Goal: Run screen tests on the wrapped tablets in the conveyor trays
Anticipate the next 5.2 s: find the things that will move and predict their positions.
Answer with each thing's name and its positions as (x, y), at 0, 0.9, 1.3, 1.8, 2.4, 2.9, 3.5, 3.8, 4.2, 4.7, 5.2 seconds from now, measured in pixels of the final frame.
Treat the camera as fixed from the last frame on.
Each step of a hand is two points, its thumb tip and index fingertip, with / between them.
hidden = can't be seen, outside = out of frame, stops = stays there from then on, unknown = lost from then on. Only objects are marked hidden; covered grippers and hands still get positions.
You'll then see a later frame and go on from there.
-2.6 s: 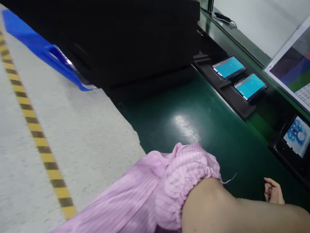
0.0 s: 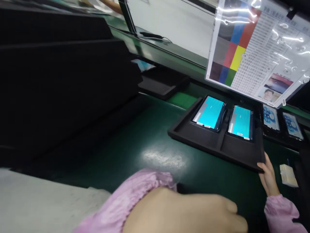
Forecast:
black tray with two wrapped tablets: (221, 131) (231, 163) stops
right hand: (257, 162)/(260, 150) (243, 155)/(238, 149) (250, 156)/(243, 155) (244, 166)/(238, 171) (244, 165)/(239, 170) (245, 165)/(239, 167) (245, 164)/(239, 166) (245, 164)/(240, 165) (246, 163)/(240, 165) (264, 157)/(261, 150) (261, 164)/(265, 145)

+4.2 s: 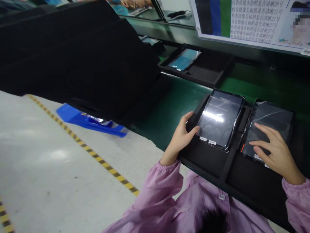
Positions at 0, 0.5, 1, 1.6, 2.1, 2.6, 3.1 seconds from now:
left hand: (198, 125)/(192, 112) (198, 124)/(193, 113) (216, 138)/(222, 134) (223, 142)/(229, 135) (215, 133)/(219, 131) (215, 134)/(219, 129) (216, 130)/(219, 127)
right hand: (255, 145)/(249, 145) (285, 142)/(284, 133) (281, 150)/(294, 128) (276, 147)/(292, 127) (271, 146)/(291, 125) (286, 144)/(283, 132) (293, 149)/(276, 147)

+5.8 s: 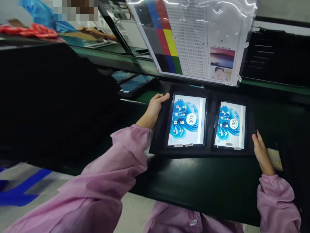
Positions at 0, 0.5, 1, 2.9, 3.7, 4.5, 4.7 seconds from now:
black tray with two wrapped tablets: (208, 123) hidden hidden (267, 118) hidden hidden hidden
black tray with one wrapped tablet: (144, 85) (144, 85) (144, 85) (199, 147) (191, 158) (201, 155) (201, 155)
right hand: (254, 133)/(256, 129) (261, 136)/(268, 126) (245, 140)/(248, 128) (249, 152)/(250, 147) (198, 143)/(196, 140) (202, 133)/(205, 125) (204, 132)/(206, 125)

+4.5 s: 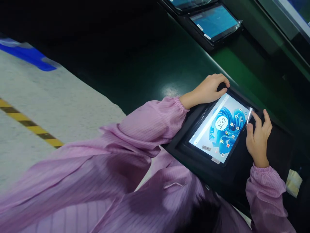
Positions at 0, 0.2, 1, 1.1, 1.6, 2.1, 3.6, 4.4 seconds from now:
left hand: (225, 89)/(228, 88) (224, 89)/(228, 87) (224, 89)/(228, 92) (223, 89)/(228, 92) (224, 89)/(228, 93) (224, 89)/(228, 92) (221, 101)/(229, 92) (221, 102)/(229, 93)
right hand: (249, 123)/(250, 113) (252, 124)/(252, 113) (254, 124)/(250, 116) (254, 124)/(250, 116) (254, 124)/(249, 116) (256, 124)/(252, 115) stops

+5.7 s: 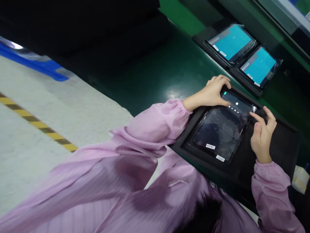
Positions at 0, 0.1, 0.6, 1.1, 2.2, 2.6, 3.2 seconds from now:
left hand: (229, 105)/(230, 90) (231, 104)/(230, 90) (231, 98)/(231, 87) (229, 93)/(230, 85) (218, 94)/(230, 86) (219, 93)/(229, 86) (218, 90)/(225, 84)
right hand: (257, 123)/(249, 114) (257, 123)/(249, 114) (253, 124)/(245, 115) (248, 126)/(239, 120) (251, 132)/(240, 134) (255, 135)/(241, 124) (275, 125)/(267, 115)

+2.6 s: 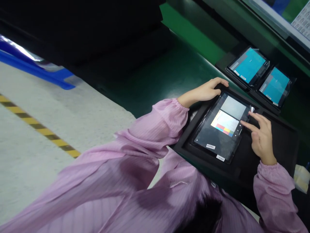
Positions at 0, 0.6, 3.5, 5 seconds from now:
black tray with one wrapped tablet: (238, 140) (236, 139) hidden (271, 88)
black tray with two wrapped tablets: (260, 80) (260, 80) (254, 155) (234, 151)
right hand: (252, 132)/(240, 123) (273, 123)/(265, 114) (277, 197)/(268, 178) (269, 186)/(275, 167)

